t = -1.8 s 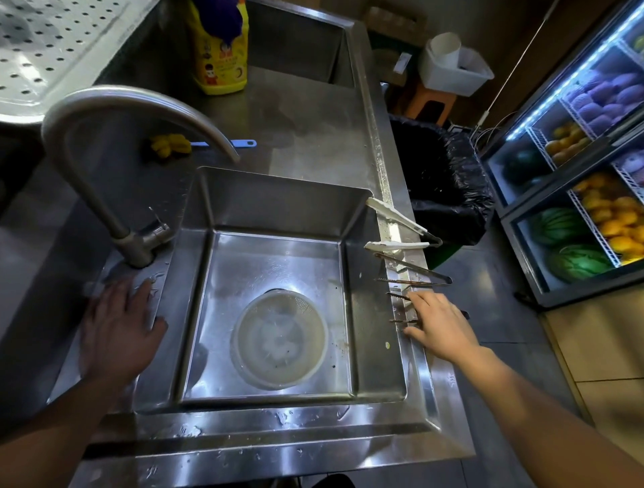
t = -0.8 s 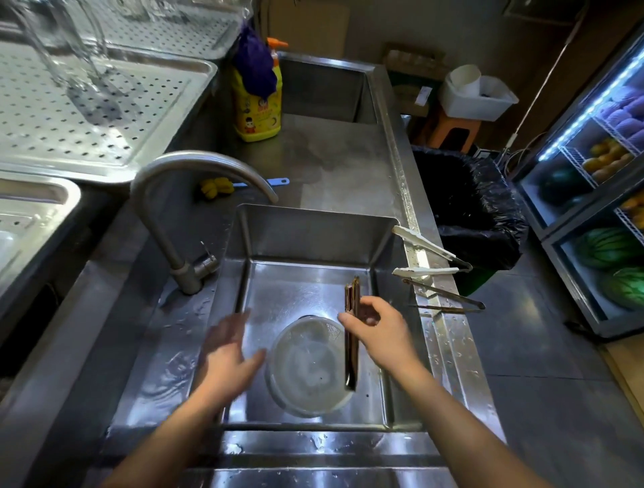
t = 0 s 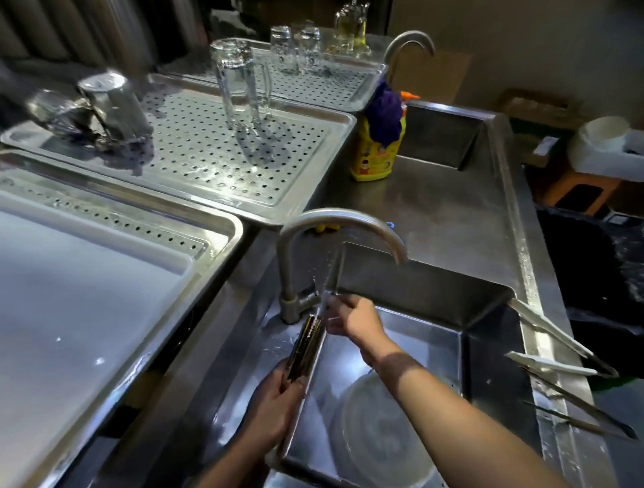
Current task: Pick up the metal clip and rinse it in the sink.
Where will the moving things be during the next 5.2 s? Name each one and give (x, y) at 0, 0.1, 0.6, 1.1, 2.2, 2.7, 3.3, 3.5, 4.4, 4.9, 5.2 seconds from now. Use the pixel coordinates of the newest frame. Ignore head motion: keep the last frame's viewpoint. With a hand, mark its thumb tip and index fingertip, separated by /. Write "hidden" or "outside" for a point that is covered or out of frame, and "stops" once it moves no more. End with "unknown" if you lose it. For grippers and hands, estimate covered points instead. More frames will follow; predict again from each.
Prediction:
metal tongs: (304, 349) (296, 343) (285, 341) (286, 335) (291, 325) (296, 321) (297, 324) (298, 321) (349, 342) (357, 342) (356, 341)
left hand: (302, 381)/(305, 372) (296, 377)/(302, 363) (290, 375)/(295, 361) (290, 368)/(293, 363) (294, 358)/(298, 358) (297, 355)/(302, 352) (297, 359)/(300, 356) (299, 357)/(301, 357) (339, 374)/(343, 345) (341, 371)/(343, 331) (339, 371)/(340, 329)
right hand: (326, 297)/(325, 303) (311, 287)/(315, 287) (313, 280)/(310, 284) (318, 282)/(314, 284) (318, 289)/(318, 284) (316, 282)/(313, 289) (316, 285)/(314, 281) (316, 286)/(316, 280) (361, 320)/(356, 318) (367, 318)/(357, 316) (370, 316)/(358, 316)

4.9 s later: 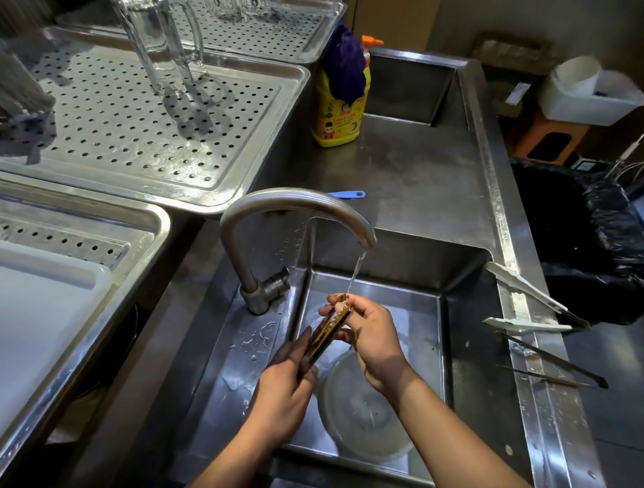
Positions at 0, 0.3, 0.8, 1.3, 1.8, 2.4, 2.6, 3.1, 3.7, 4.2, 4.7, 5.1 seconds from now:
metal tongs: (324, 337) (324, 336) (331, 332) (330, 327) (335, 318) (325, 320) (327, 324) (319, 342) (326, 336) (321, 335) (332, 308) (328, 315)
left hand: (313, 365)/(312, 321) (311, 365)/(308, 319) (318, 359)/(321, 320) (314, 351)/(319, 317) (317, 347)/(322, 311) (313, 350)/(328, 341) (316, 353)/(328, 339) (320, 345)/(328, 335) (323, 335)/(336, 343) (314, 331)/(327, 338) (322, 325)/(329, 318) (317, 328)/(326, 319)
right hand: (337, 304)/(326, 303) (340, 301)/(327, 303) (347, 296)/(336, 303) (345, 293)/(340, 294) (338, 310)/(336, 305) (343, 295)/(334, 304) (343, 298)/(336, 295) (337, 291)/(332, 296) (343, 296)/(348, 291) (344, 278)/(341, 290) (345, 291)/(342, 288) (351, 280)/(345, 283)

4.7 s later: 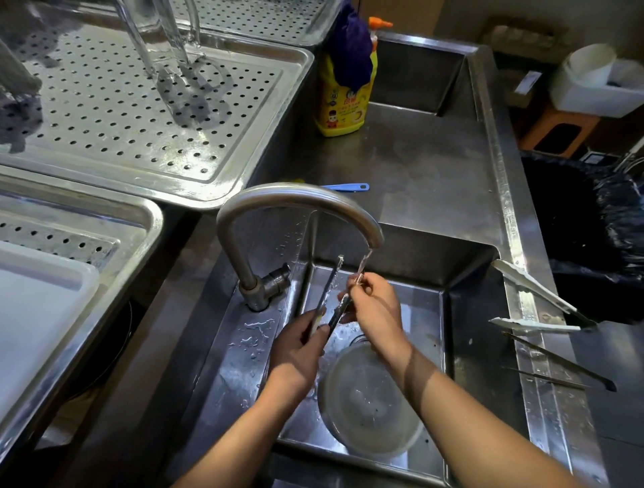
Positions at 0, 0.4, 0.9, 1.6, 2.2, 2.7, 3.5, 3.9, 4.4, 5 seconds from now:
metal tongs: (334, 307) (330, 315) (322, 319) (329, 331) (324, 340) (314, 339) (309, 344) (328, 342) (312, 339) (316, 330)
left hand: (324, 325)/(331, 317) (319, 327)/(328, 318) (318, 332)/(320, 332) (320, 330)/(336, 339) (319, 337)/(338, 350) (309, 339)/(331, 346) (313, 356)/(339, 358) (318, 340)/(329, 342) (313, 355)/(317, 367) (311, 354)/(313, 364)
right hand: (348, 289)/(344, 286) (354, 278)/(348, 281) (341, 290)/(337, 288) (368, 274)/(352, 282) (337, 296)/(329, 296) (329, 302)/(324, 300) (329, 308)/(329, 296) (343, 310)/(343, 296) (324, 344)/(329, 321) (329, 323)/(333, 309)

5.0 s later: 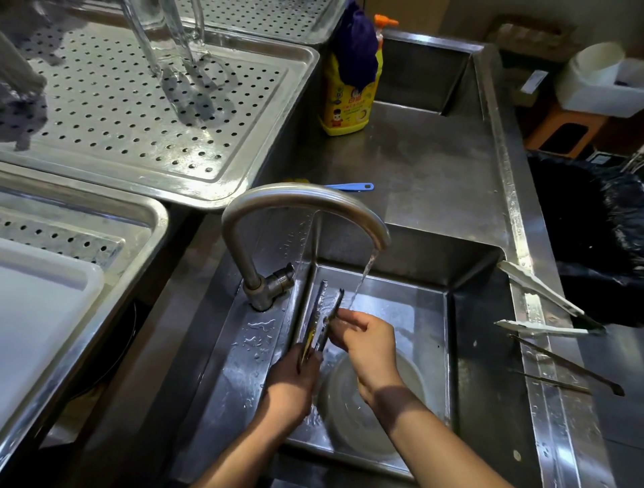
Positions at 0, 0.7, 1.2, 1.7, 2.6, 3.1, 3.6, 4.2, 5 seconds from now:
metal tongs: (320, 330) (328, 332) (329, 319) (330, 321) (330, 330) (340, 349) (337, 341) (335, 310) (348, 287)
left hand: (315, 354)/(317, 364) (312, 356)/(307, 359) (320, 338)/(320, 353) (321, 336)/(324, 349) (331, 341)/(335, 354) (344, 340)/(347, 361) (343, 332)/(353, 342) (346, 314)/(357, 314) (353, 303)/(373, 312)
right hand: (334, 324)/(337, 309) (351, 301)/(342, 305) (358, 294)/(349, 295) (358, 293)/(352, 303) (362, 280)/(354, 287) (366, 271)/(368, 297) (353, 284)/(355, 295) (324, 327)/(330, 293) (336, 294)/(359, 276)

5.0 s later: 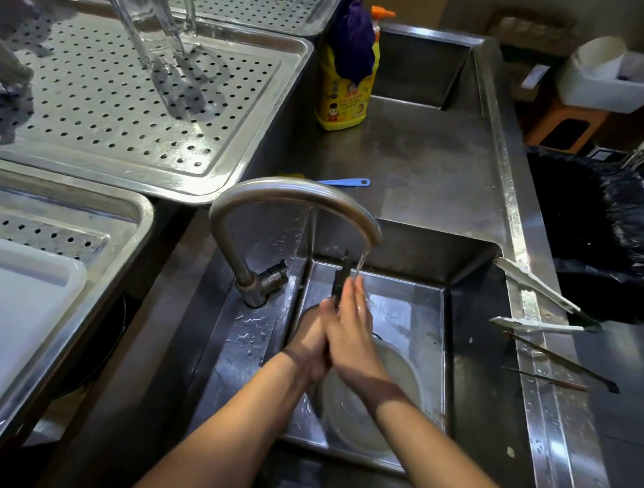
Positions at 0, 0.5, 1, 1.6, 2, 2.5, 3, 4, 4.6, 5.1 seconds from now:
metal tongs: (341, 284) (331, 319) (337, 310) (338, 335) (344, 334) (337, 309) (364, 265) (356, 285) (383, 403) (369, 405)
left hand: (346, 300)/(365, 309) (327, 330)/(328, 319) (326, 336)/(322, 329) (342, 306)/(354, 330) (344, 301)/(371, 334) (352, 298)/(359, 314) (358, 279)/(353, 303) (276, 357)/(281, 324) (268, 357)/(273, 318) (269, 357)/(274, 317)
right hand: (329, 290)/(353, 272) (354, 278)/(349, 272) (341, 304)/(334, 286) (375, 269)/(354, 279) (367, 297)/(355, 285) (342, 261)/(345, 261) (352, 239)/(354, 229) (339, 265)/(345, 285) (370, 400)/(384, 399) (370, 405)/(379, 400)

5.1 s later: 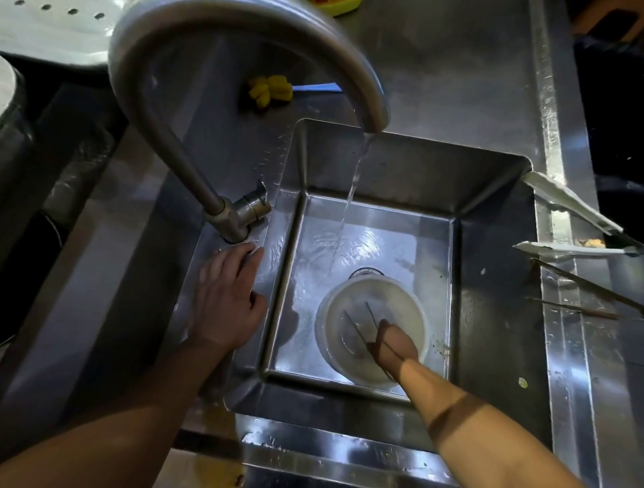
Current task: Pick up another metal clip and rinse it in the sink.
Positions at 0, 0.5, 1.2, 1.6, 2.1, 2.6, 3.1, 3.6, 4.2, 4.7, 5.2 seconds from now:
metal tongs: (587, 295) (587, 295) (569, 290) (555, 287) (400, 309) (343, 282) (312, 260) (297, 248) (313, 247) (317, 256) (315, 256)
left hand: (255, 296)/(258, 252) (259, 300)/(258, 256) (257, 314)/(259, 261) (259, 308)/(256, 257) (353, 329)/(346, 294) (340, 312)/(336, 285) (317, 289)/(315, 267) (302, 291)/(292, 280) (311, 284)/(306, 285) stops
right hand: (371, 340)/(380, 335) (424, 313)/(423, 297) (559, 317)/(586, 269) (551, 315)/(563, 288) (391, 291)/(392, 294) (395, 233)/(361, 247) (322, 235)/(329, 230) (327, 223)/(323, 219) (333, 210)/(326, 207) (340, 221)/(328, 227) (337, 225)/(325, 226)

